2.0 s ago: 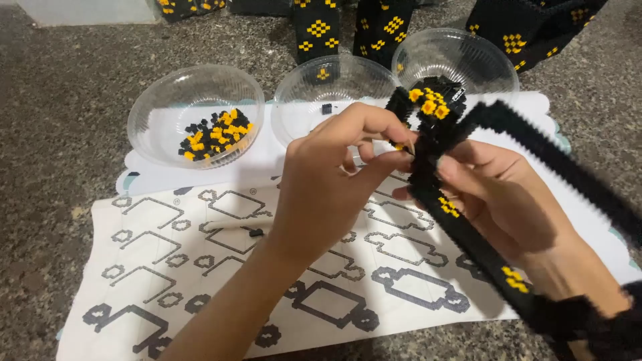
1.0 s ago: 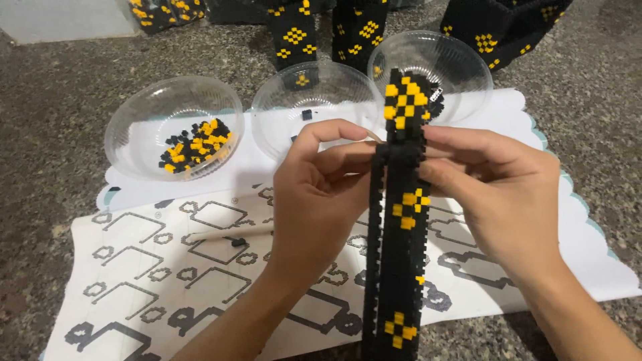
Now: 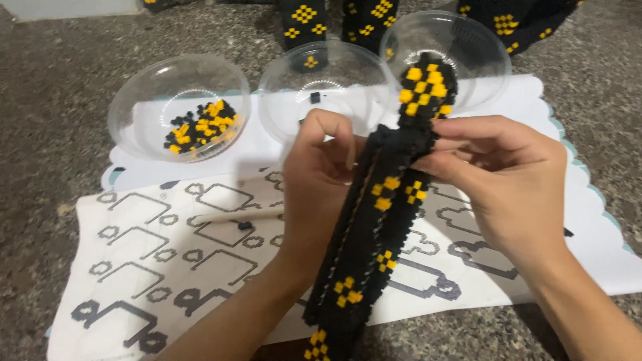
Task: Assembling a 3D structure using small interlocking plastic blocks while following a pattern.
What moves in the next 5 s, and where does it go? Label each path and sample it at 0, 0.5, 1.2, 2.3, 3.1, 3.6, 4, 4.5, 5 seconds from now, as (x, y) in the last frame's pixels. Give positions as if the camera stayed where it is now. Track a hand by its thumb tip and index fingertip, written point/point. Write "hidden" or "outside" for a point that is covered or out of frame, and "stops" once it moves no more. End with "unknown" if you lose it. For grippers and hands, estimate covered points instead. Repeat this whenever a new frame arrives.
black and yellow block frame with looped ends: (373, 226) (392, 220) (421, 166) (402, 98) (431, 59) (438, 55) (443, 49) (453, 52) (442, 65)
left hand: (395, 162)/(342, 161) (393, 151)/(346, 154) (384, 116)/(427, 154) (420, 182)/(425, 133) (411, 174)/(414, 132) (407, 155)/(414, 117) (407, 151)/(420, 117) (431, 178)/(431, 102) (443, 214)/(416, 110)
right hand: (421, 158)/(435, 126) (428, 157)/(440, 126) (475, 104)/(494, 80) (424, 283)/(447, 96) (445, 268)/(458, 97) (441, 254)/(472, 92) (432, 254)/(473, 88) (574, 245)/(487, 84) (511, 269)/(483, 97)

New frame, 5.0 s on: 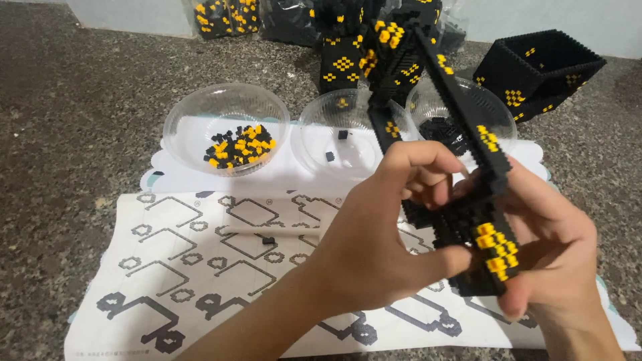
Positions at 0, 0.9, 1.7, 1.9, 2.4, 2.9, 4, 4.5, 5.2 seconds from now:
black and yellow block frame with looped ends: (471, 135) (452, 142) (407, 289) (420, 295) (456, 256) (490, 254) (510, 250) (506, 249) (501, 260)
left hand: (466, 254)/(453, 168) (467, 238)/(459, 170) (421, 230)/(437, 207) (429, 229)/(441, 198) (420, 188)/(414, 186) (431, 193)/(434, 202) (435, 201)/(434, 174) (423, 210)/(430, 177) (426, 211)/(426, 185)
right hand: (517, 308)/(497, 160) (560, 280)/(462, 170) (495, 173)/(423, 196) (487, 163)/(415, 190) (468, 188)/(436, 176) (443, 214)/(449, 172) (449, 218)/(439, 161) (448, 218)/(482, 208) (451, 230)/(493, 216)

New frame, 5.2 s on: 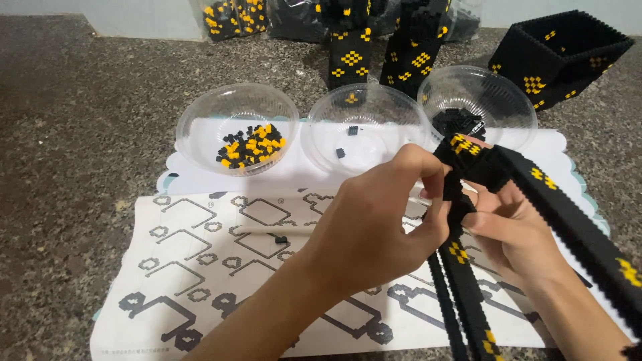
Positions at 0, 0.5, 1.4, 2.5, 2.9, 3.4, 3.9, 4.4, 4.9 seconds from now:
black and yellow block frame with looped ends: (522, 256) (521, 258) (517, 258) (514, 268) (519, 261) (534, 265) (543, 270) (533, 281) (539, 287)
left hand: (439, 206)/(439, 179) (427, 216)/(435, 201) (448, 209)/(440, 194) (449, 198)/(446, 213) (504, 238)/(480, 202) (516, 245)/(497, 202) (451, 217)/(470, 183) (436, 230)/(460, 224) (444, 233)/(463, 217)
right hand: (468, 225)/(513, 210) (457, 223)/(465, 143) (462, 225)/(465, 146) (457, 232)/(485, 140) (501, 236)/(508, 154) (520, 245)/(535, 250) (465, 230)/(441, 159) (463, 259)/(438, 171) (459, 261)/(439, 169)

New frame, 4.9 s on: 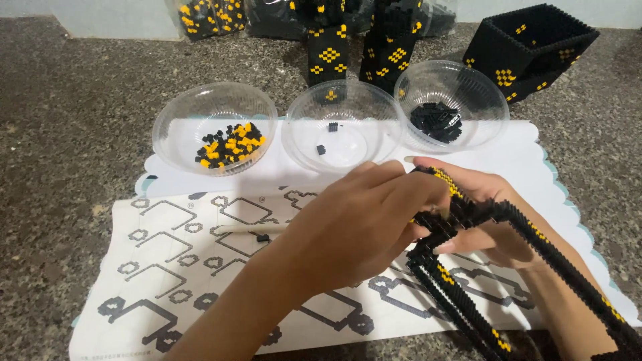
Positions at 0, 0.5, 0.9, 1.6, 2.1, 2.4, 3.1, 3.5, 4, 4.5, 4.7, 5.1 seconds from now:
black and yellow block frame with looped ends: (507, 271) (509, 275) (513, 275) (502, 279) (502, 275) (505, 254) (466, 240) (449, 245) (428, 250) (422, 255) (419, 258) (417, 262)
left hand: (416, 223)/(432, 206) (414, 210)/(431, 211) (410, 204)/(431, 207) (409, 208)/(423, 217) (415, 217)/(424, 202) (419, 186)/(423, 159) (413, 197)/(421, 153) (413, 202)/(423, 158) (411, 209)/(427, 158) (408, 215)/(424, 162) (405, 216)/(422, 166) (408, 222)/(424, 159)
right hand: (435, 250)/(416, 162) (436, 253)/(410, 168) (437, 250)/(412, 166) (426, 249)/(401, 174) (432, 240)/(412, 162) (441, 214)/(450, 122) (433, 238)/(455, 153) (429, 235)/(451, 155) (431, 246)/(430, 178) (432, 243)/(434, 191) (433, 247)/(433, 193) (430, 251)/(429, 198)

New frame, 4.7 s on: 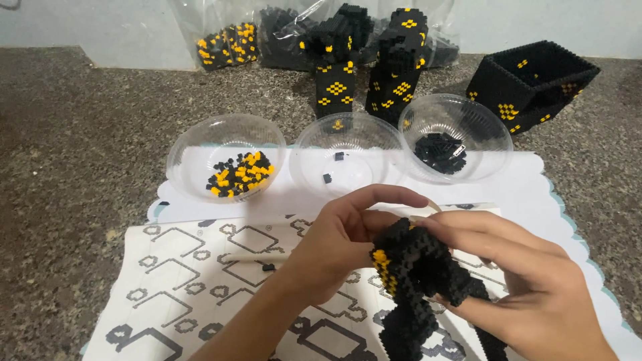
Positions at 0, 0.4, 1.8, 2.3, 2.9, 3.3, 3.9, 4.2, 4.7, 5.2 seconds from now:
black and yellow block frame with looped ends: (419, 301) (417, 304) (419, 312) (442, 304) (486, 294) (521, 265) (529, 232) (541, 197) (497, 145) (500, 142)
left hand: (405, 256)/(422, 207) (408, 264)/(424, 199) (414, 259)/(428, 211) (409, 233)/(408, 210) (419, 229)/(425, 203) (426, 235)/(404, 182) (420, 251)/(430, 238) (433, 249)/(431, 239) (449, 258)/(440, 240) (455, 269)/(441, 256)
right hand: (434, 289)/(432, 236) (430, 292)/(428, 241) (439, 285)/(431, 240) (427, 276)/(420, 194) (447, 287)/(450, 182) (519, 245)/(440, 189) (503, 210)/(419, 190) (485, 191)/(423, 190) (509, 197)/(440, 175) (529, 206)/(414, 194)

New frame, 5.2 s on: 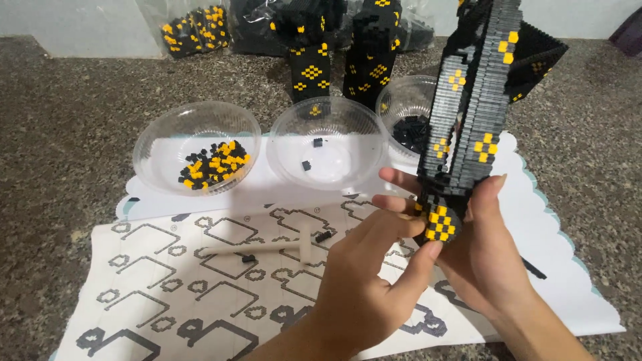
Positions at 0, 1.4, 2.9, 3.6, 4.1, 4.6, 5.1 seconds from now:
black and yellow block frame with looped ends: (471, 115) (442, 134) (434, 134) (459, 135) (471, 140) (473, 142) (470, 145)
left hand: (430, 246)/(417, 233) (406, 237)/(393, 263) (408, 244)/(410, 232) (411, 248)/(408, 231) (415, 247)/(414, 231) (416, 246)/(420, 237) (408, 247)/(410, 236)
right hand: (500, 179)/(391, 175) (453, 183)/(405, 185) (452, 180)/(400, 185) (478, 177)/(417, 177) (492, 182)/(422, 175) (494, 187)/(428, 177) (476, 192)/(421, 178)

